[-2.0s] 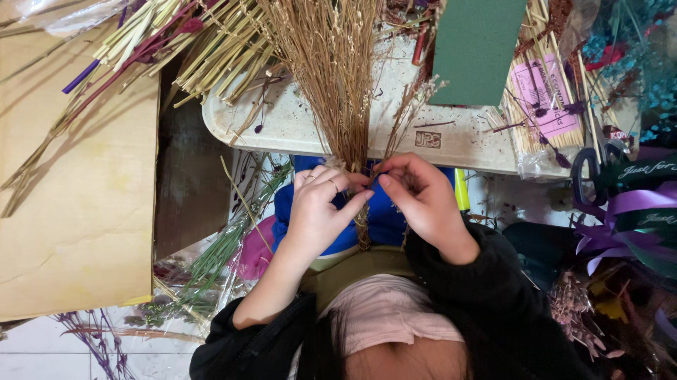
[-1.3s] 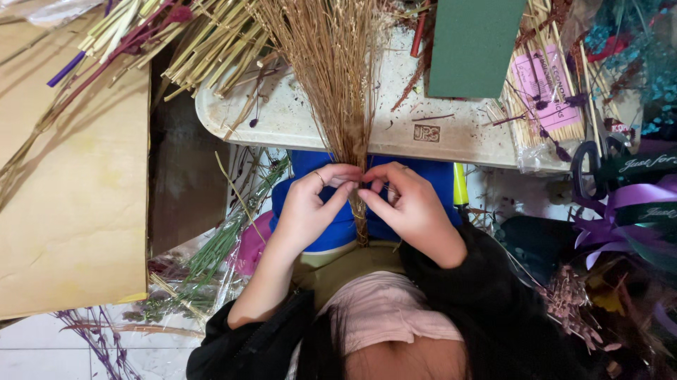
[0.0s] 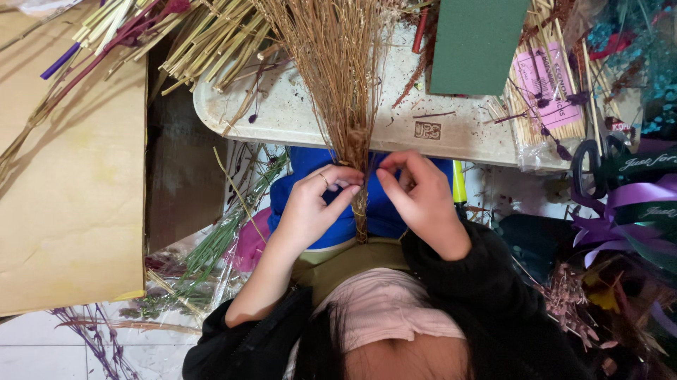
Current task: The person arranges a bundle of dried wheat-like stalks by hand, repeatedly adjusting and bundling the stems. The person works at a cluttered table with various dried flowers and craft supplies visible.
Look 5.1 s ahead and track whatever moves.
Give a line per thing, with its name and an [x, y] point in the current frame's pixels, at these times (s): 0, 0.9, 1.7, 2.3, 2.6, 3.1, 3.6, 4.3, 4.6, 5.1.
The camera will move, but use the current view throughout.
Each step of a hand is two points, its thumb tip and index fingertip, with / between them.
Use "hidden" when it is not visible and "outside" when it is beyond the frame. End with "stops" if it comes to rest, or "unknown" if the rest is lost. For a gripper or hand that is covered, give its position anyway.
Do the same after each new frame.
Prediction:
large bundle of dried wheat-like stalks: [341, 90] [341, 88] [339, 86] [339, 84] [338, 82] [345, 75] [358, 34] [342, 3] [336, 2] [346, 1]
small bunch of dried seed sprigs: hidden [438, 189] [443, 183] [434, 172] [442, 168] [420, 173] [435, 203] [426, 203] [426, 205] [443, 182]
left hand: [357, 188]/[358, 175] [344, 189]/[366, 173] [349, 188]/[365, 169] [352, 188]/[365, 168] [353, 186]/[364, 169] [346, 118]/[354, 97] outside [362, 39]/outside [365, 45]/[367, 9] [413, 96]/[421, 65]
right hand: [381, 177]/[387, 165] [376, 206]/[366, 181] [377, 203]/[379, 183] [375, 193]/[373, 186] [379, 187]/[373, 173] [411, 176]/[411, 169] [433, 221]/[431, 218] [425, 224]/[420, 219] [423, 225]/[419, 222] [434, 187]/[438, 178]

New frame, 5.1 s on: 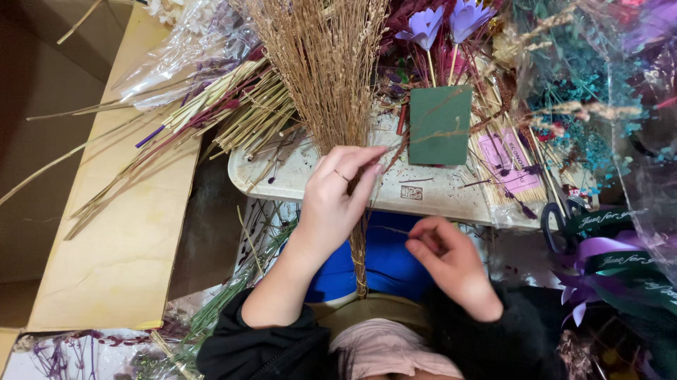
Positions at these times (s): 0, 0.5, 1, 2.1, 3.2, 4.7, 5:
small bunch of dried seed sprigs: [418, 237] [446, 173] [433, 156] hidden hidden hidden hidden
left hand: [378, 168]/[380, 150] [389, 175]/[393, 150] [325, 117]/[328, 106] [330, 133]/[318, 132] [341, 146]/[318, 123] [334, 148]/[315, 130] [339, 151]/[321, 135]
right hand: [411, 242]/[414, 235] [413, 179]/[421, 156] [400, 148]/[402, 142] [389, 150]/[400, 127] [380, 155]/[387, 141] [377, 164]/[382, 150] [364, 166]/[361, 145]

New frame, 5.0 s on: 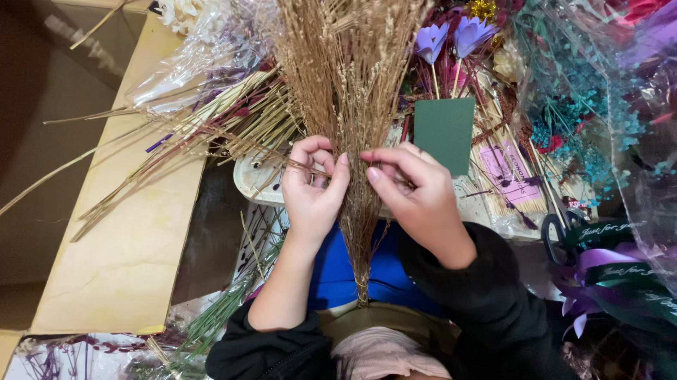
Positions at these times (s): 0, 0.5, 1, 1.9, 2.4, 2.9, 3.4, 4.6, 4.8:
large bundle of dried wheat-like stalks: [349, 118] [349, 118] [347, 117] [347, 118] [347, 117] [346, 118] [344, 118] [339, 115] [336, 115]
left hand: [346, 161]/[330, 146] [340, 163]/[337, 151] [336, 161]/[331, 144] [341, 153]/[321, 127] [359, 156]/[354, 141] [355, 162]/[349, 147] [348, 156]/[341, 142] [352, 157]/[359, 157] [352, 157]/[359, 157]
right hand: [370, 175]/[368, 155] [355, 172]/[362, 156] [368, 180]/[374, 174] [372, 179]/[376, 171] [367, 178]/[371, 162] [364, 176]/[367, 160] [371, 177]/[373, 170] [373, 142]/[368, 121] [370, 137]/[364, 119]

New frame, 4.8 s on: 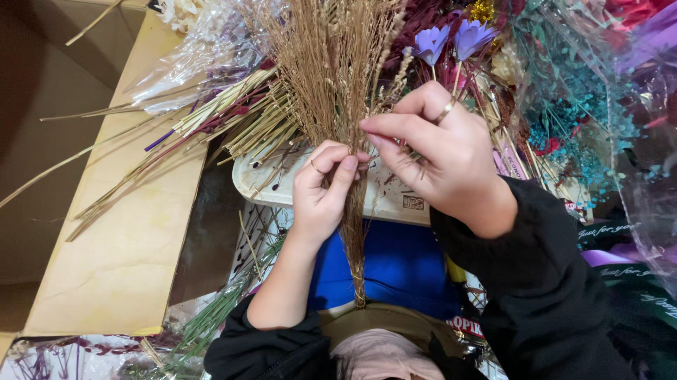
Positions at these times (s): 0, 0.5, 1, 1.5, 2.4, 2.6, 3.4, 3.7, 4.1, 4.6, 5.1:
small bunch of dried seed sprigs: hidden hidden hidden [415, 152] [420, 189] [427, 200] [431, 122] [441, 117] [479, 117] [490, 121] [489, 116]
left hand: [355, 158]/[361, 158] [358, 159]/[361, 158] [351, 160]/[363, 162] [353, 162]/[364, 166] [353, 161]/[361, 164] [354, 160]/[358, 162] [355, 161]/[348, 150] [358, 160]/[353, 150] [358, 160]/[354, 151] [362, 160]/[361, 148] [373, 162]/[365, 154]
right hand: [374, 137]/[369, 120] [391, 132]/[376, 108] [394, 105]/[391, 87] [409, 96]/[399, 98] [361, 157]/[363, 144] [361, 153]/[363, 143] [379, 145]/[381, 137] [395, 132]/[397, 119] [389, 134]/[396, 123] [392, 163]/[378, 141] [393, 167]/[392, 153]

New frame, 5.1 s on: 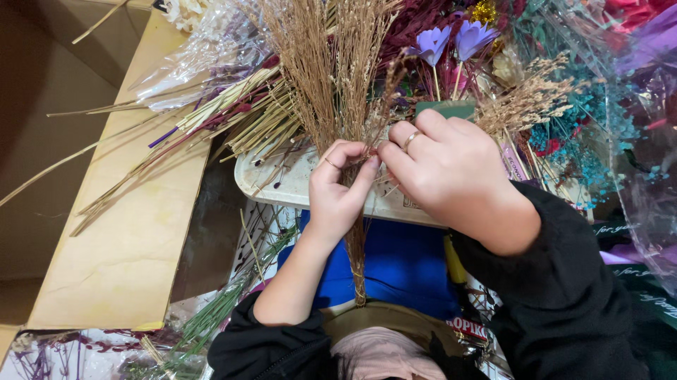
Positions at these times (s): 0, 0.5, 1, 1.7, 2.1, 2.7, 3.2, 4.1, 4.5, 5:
large bundle of dried wheat-like stalks: [338, 116] [337, 118] [341, 115] [343, 113] [374, 111] [376, 112] [409, 132] [395, 153] [391, 155] [389, 156]
left hand: [376, 161]/[367, 153] [379, 161]/[370, 158] [358, 223]/[329, 188] [368, 210]/[340, 178] [360, 230]/[356, 195] [379, 248]/[368, 233] [404, 203]/[377, 174] [376, 187]/[354, 156] [347, 184]/[346, 160] [336, 171]/[330, 161]
right hand: [396, 166]/[395, 152] [397, 134]/[402, 125] [477, 239]/[465, 234] [443, 245]/[435, 234] [417, 231]/[417, 209] [366, 227]/[367, 215] [397, 230]/[392, 220] [404, 228]/[396, 226] [405, 226]/[398, 226] [403, 228]/[400, 231]

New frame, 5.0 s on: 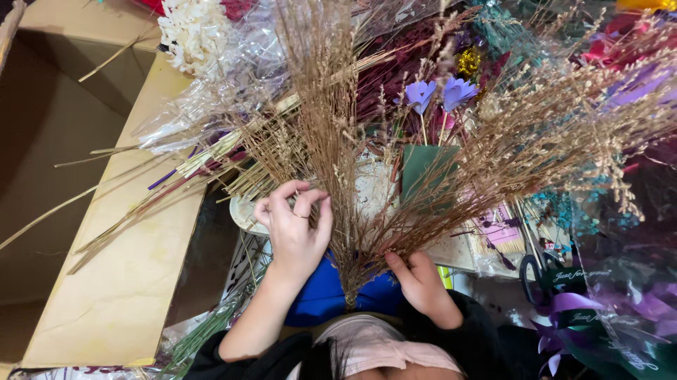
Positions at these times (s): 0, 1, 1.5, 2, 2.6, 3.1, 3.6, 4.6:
large bundle of dried wheat-like stalks: [376, 190] [343, 147] [344, 145] [343, 143] [338, 140] [336, 139] [331, 134] [331, 134]
small bunch of dried seed sprigs: hidden hidden hidden hidden hidden [464, 125] [505, 135] [482, 138]
left hand: [326, 204]/[321, 195] [373, 204]/[359, 184] [360, 188]/[363, 181] [353, 187]/[361, 182] [373, 199]/[367, 191] [384, 205]/[372, 183] [445, 161]/[444, 115] [419, 140]/[418, 130]
right hand: [390, 257]/[388, 259] [345, 260]/[354, 241] [398, 193]/[405, 173] [391, 177]/[397, 168] [402, 178]/[404, 164] [402, 168]/[397, 159] [401, 184]/[393, 179] [399, 184]/[392, 173]

